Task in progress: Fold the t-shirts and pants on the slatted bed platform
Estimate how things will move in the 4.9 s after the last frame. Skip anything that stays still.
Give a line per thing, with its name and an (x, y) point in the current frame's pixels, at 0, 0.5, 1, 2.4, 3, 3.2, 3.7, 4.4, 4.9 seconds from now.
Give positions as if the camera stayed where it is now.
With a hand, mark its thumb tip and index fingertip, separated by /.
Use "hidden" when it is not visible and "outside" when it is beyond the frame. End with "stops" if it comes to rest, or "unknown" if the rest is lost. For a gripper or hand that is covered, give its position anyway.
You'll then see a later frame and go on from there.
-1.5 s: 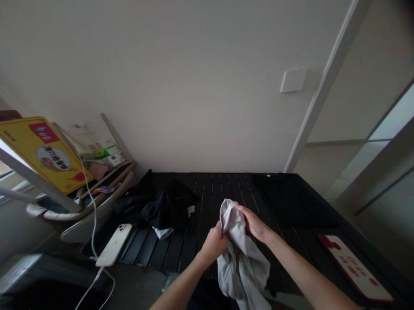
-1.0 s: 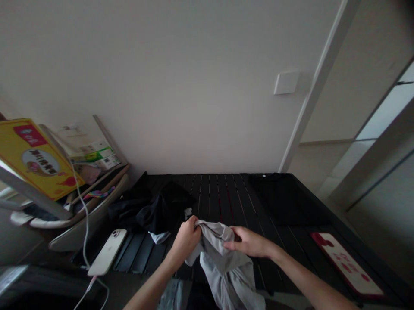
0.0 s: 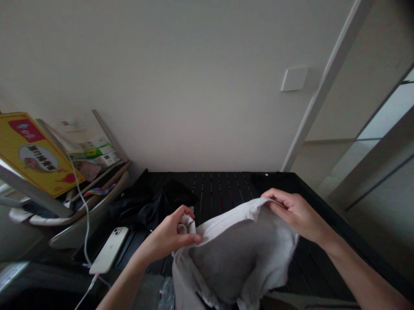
light gray t-shirt: (236, 257) (257, 269) (259, 248) (211, 226) (230, 223) (227, 226) (227, 224) (218, 220) (217, 222)
black t-shirt with small logo: (167, 202) (167, 202) (167, 202) (167, 202) (167, 202) (162, 200) (149, 210) (149, 211) (144, 211)
left hand: (198, 237)/(193, 222) (183, 230)/(191, 225) (204, 234)/(208, 235) (196, 194)/(193, 187) (214, 196)/(215, 191) (190, 188)/(192, 184) (185, 194)/(186, 191) (182, 191)/(181, 186) (175, 194)/(172, 189)
right hand: (265, 203)/(261, 205) (273, 232)/(277, 236) (273, 195)/(276, 202) (215, 198)/(219, 190) (247, 192)/(250, 186) stops

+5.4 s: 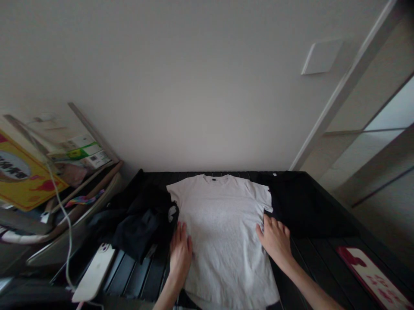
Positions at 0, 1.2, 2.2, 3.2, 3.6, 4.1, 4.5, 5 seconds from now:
light gray t-shirt: (224, 232) (230, 238) (246, 240) (235, 234) (240, 232) (240, 235) (235, 236) (234, 238)
left hand: (187, 239)/(185, 226) (189, 223)/(184, 214) (228, 214)/(232, 200) (219, 276)/(219, 248) (244, 283)/(241, 248) (235, 285)/(232, 253) (230, 290)/(230, 262) outside/(274, 275)
right hand: (261, 226)/(264, 219) outside/(198, 296) outside/(210, 282) (222, 197)/(220, 192) (232, 194)/(230, 188) (247, 197)/(251, 189) (261, 200)/(266, 200) (255, 195)/(256, 193)

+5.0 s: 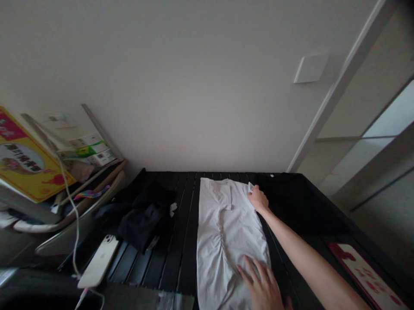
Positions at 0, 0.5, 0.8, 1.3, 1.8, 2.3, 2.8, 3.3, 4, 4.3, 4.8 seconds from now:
light gray t-shirt: (232, 234) (221, 235) (220, 236) (220, 236) (221, 242) (224, 252) (223, 229) (222, 228) (238, 227) (280, 207) (299, 208)
left hand: (291, 299)/(268, 265) (243, 282)/(242, 272) (232, 282)/(230, 252) outside/(222, 270) (206, 302)/(220, 292) (208, 269)/(212, 269) (211, 212)/(210, 200) (204, 220)/(197, 212) (224, 218)/(216, 208) (269, 205)/(255, 188) (228, 220)/(228, 206)
right hand: (251, 193)/(253, 191) (232, 183)/(235, 177) (214, 201)/(214, 194) (233, 238)/(222, 225) outside/(229, 289) (240, 267)/(233, 261) (227, 209)/(229, 197) (235, 216)/(239, 209) (253, 211)/(250, 210) (292, 187)/(288, 184) (241, 216)/(241, 205)

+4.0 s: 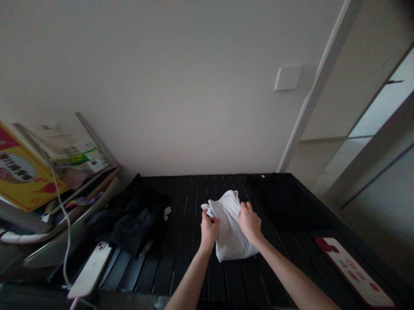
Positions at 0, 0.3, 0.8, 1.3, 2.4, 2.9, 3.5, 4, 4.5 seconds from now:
light gray t-shirt: (230, 227) (267, 205) (287, 205) stops
black t-shirt with small logo: (138, 222) (138, 222) (138, 222) (139, 219) (201, 227) (213, 211) (233, 228) hidden hidden
folded white floral garment: hidden hidden hidden hidden (208, 266) (193, 254) (145, 223) stops
small black garment with white lettering: hidden hidden hidden hidden hidden hidden (193, 205) (212, 215) (202, 208)
left hand: (216, 219)/(208, 210) (256, 204)/(245, 188) (220, 221)/(220, 207) (154, 226)/(150, 210) (194, 237)/(186, 221) (206, 261)/(213, 243) (161, 227)/(161, 219) (209, 224)/(210, 204) (181, 214)/(184, 208)
right hand: (243, 211)/(241, 210) (276, 186)/(273, 183) (232, 216)/(233, 206) (228, 224)/(230, 213) (225, 212)/(225, 213) (247, 194)/(244, 191) (238, 206)/(237, 204) unknown

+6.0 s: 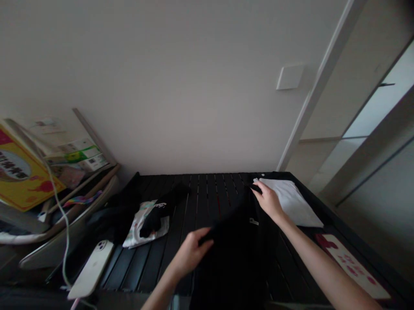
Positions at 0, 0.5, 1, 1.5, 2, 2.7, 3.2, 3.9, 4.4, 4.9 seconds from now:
black t-shirt with small logo: (232, 250) (216, 213) (214, 210) (207, 202) (208, 202) (207, 207) (213, 210) (208, 215) (213, 235) (211, 231)
left hand: (209, 245)/(216, 237) (183, 197)/(183, 183) (201, 204)/(197, 196) (174, 200)/(172, 190) (185, 196)/(186, 190) (189, 224)/(192, 224) (209, 217)/(214, 212) (192, 222)/(199, 214) (171, 282)/(184, 249) (173, 207)/(171, 201)
right hand: (252, 190)/(250, 187) (234, 174)/(236, 166) (227, 213)/(231, 201) (233, 197)/(230, 187) (236, 194)/(232, 185) (233, 209)/(220, 201) (223, 210)/(219, 208) (224, 237)/(208, 230) (264, 251)/(265, 255) (249, 196)/(249, 194)

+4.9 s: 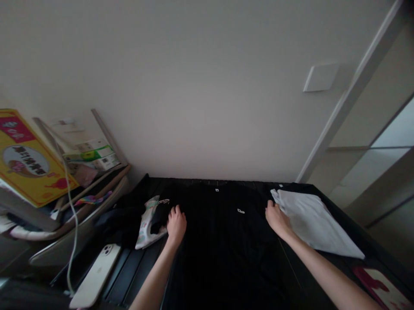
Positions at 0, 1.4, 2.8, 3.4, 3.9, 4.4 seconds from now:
black t-shirt with small logo: (223, 245) (233, 236) (230, 242) (241, 244) (245, 247) (255, 244)
left hand: (183, 213)/(180, 206) (203, 236)/(204, 220) (207, 186)/(205, 183) (208, 250)/(207, 233) (192, 294)/(197, 280) outside/(253, 276)
right hand: (267, 209)/(267, 206) (272, 255)/(268, 244) (234, 234)/(230, 229) (237, 204)/(244, 195) (233, 187)/(236, 186) (242, 189)/(247, 180)

